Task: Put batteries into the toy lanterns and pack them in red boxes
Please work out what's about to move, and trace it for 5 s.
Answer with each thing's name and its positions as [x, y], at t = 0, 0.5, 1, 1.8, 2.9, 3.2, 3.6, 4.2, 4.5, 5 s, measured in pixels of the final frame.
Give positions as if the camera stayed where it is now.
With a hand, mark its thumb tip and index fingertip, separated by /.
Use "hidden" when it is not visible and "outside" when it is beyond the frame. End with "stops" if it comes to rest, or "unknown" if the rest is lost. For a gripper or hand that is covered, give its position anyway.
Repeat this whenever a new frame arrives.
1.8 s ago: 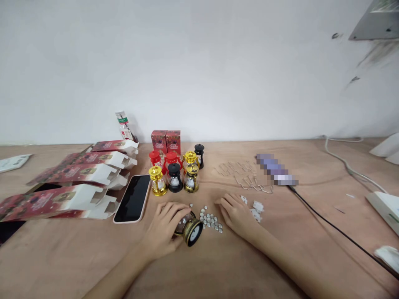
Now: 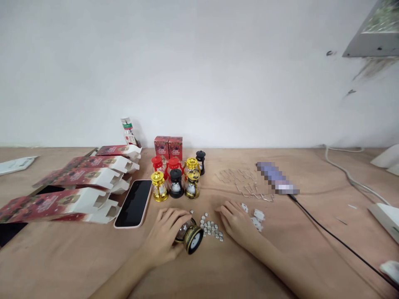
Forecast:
large bronze toy lantern: [188, 235] [188, 234] [188, 234] [187, 234] [188, 234] [189, 232] [178, 221] [182, 224] [183, 227] [191, 236]
left hand: [173, 244]/[192, 221] [172, 241]/[192, 219] [173, 241]/[192, 220] [171, 241]/[192, 220] [174, 239]/[192, 220] [183, 233]/[190, 218] [175, 224]/[175, 209] [176, 228]/[180, 212] [179, 229]/[182, 213] [188, 237]/[191, 222]
right hand: [223, 212]/[216, 216] [223, 212]/[217, 214] [222, 215]/[215, 219] [219, 216]/[216, 221] [218, 217]/[218, 224] [219, 236]/[212, 236] [225, 211]/[220, 213] [223, 210]/[224, 217] [226, 209]/[224, 217] [220, 232]/[217, 241]

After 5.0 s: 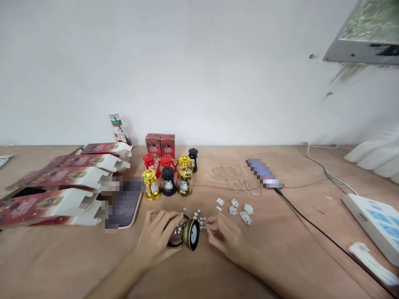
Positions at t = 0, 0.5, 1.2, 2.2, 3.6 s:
large bronze toy lantern: [183, 233] [185, 233] [185, 235] [185, 240] [186, 243]
silver button battery: [206, 228] [201, 230] [200, 231] [200, 235] [202, 240]
left hand: [181, 233]/[183, 219] [183, 236]/[186, 219] [185, 237]/[186, 220] [183, 247]/[187, 225] [186, 246]/[188, 228]
right hand: [211, 227]/[209, 236] [210, 233]/[201, 230] [210, 236]/[199, 235] [207, 235]/[202, 238] [207, 239]/[204, 239]

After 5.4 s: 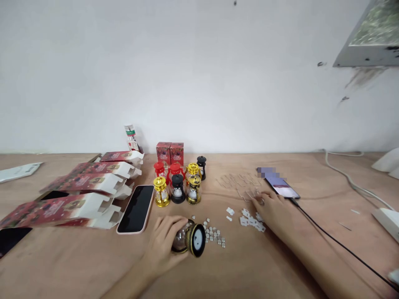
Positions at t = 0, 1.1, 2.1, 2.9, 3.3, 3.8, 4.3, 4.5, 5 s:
right hand: [254, 197]/[254, 201] [243, 202]/[242, 203] [261, 187]/[262, 191] [262, 188]/[265, 190] [258, 190]/[259, 191] [259, 188]/[262, 189] [259, 188]/[264, 190] [258, 188]/[265, 194] [259, 191]/[267, 197]

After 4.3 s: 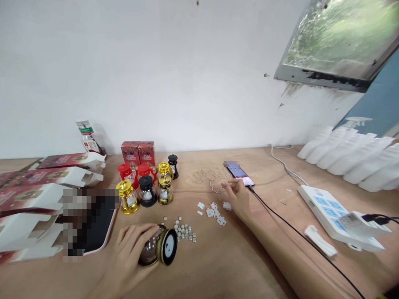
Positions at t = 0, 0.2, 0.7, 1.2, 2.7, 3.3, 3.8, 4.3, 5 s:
large bronze toy lantern: [157, 246] [157, 246] [157, 245] [157, 245] [146, 241] [144, 242] [144, 242] [158, 242] [161, 241]
wire lantern handle: [216, 186] [217, 186] [216, 187] [219, 189] [197, 220] [198, 222] [198, 221] [196, 221] [185, 238]
left hand: [156, 246]/[159, 229] [156, 246]/[159, 230] [155, 246]/[159, 230] [155, 246]/[158, 229] [149, 241]/[149, 227] [144, 246]/[151, 236] [146, 247]/[147, 241] [157, 239]/[147, 232] [157, 242]/[149, 232]
right hand: [224, 183]/[229, 184] [224, 183]/[229, 187] [225, 186]/[231, 190] [224, 184]/[225, 187] [194, 227]/[187, 205] [193, 224]/[189, 207] [195, 223]/[191, 208] [196, 230]/[194, 209] [187, 249]/[182, 224]

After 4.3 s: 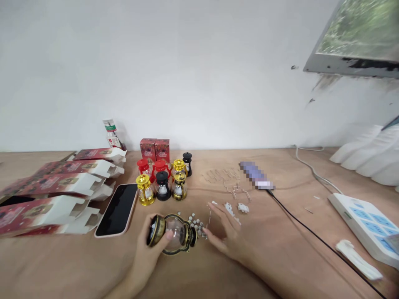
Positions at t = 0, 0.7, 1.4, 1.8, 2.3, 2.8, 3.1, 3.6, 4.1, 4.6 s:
large bronze toy lantern: [173, 233] [176, 233] [175, 232] [176, 233] [178, 231] [178, 231] [179, 234] [178, 234] [177, 233] [178, 225]
wire lantern handle: [209, 218] [199, 233] [198, 233] [197, 234] [198, 231] [199, 232] [200, 235] [200, 236] [199, 236] [208, 225]
left hand: [172, 230]/[163, 223] [172, 233]/[164, 223] [172, 231]/[165, 219] [169, 229]/[169, 215] [170, 234]/[169, 217] [171, 235]/[167, 218] [171, 237]/[167, 219] [170, 246]/[167, 222] [164, 242]/[170, 216] [171, 231]/[168, 218]
right hand: [209, 227]/[209, 205] [200, 244]/[196, 219] [198, 245]/[196, 219] [198, 246]/[195, 219] [201, 242]/[196, 220] [202, 241]/[195, 221] [202, 244]/[196, 221] [203, 244]/[196, 222] [200, 246]/[197, 219] [203, 232]/[201, 217]

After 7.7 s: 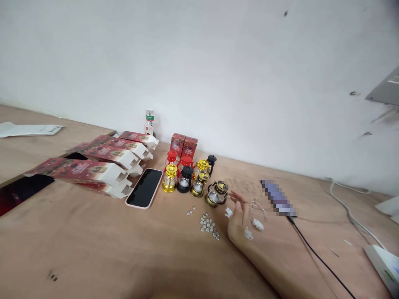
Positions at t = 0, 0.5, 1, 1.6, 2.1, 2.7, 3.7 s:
red cardboard lantern box: [81, 170] [81, 170] [95, 157] [208, 148] [205, 150] [202, 149] [201, 155]

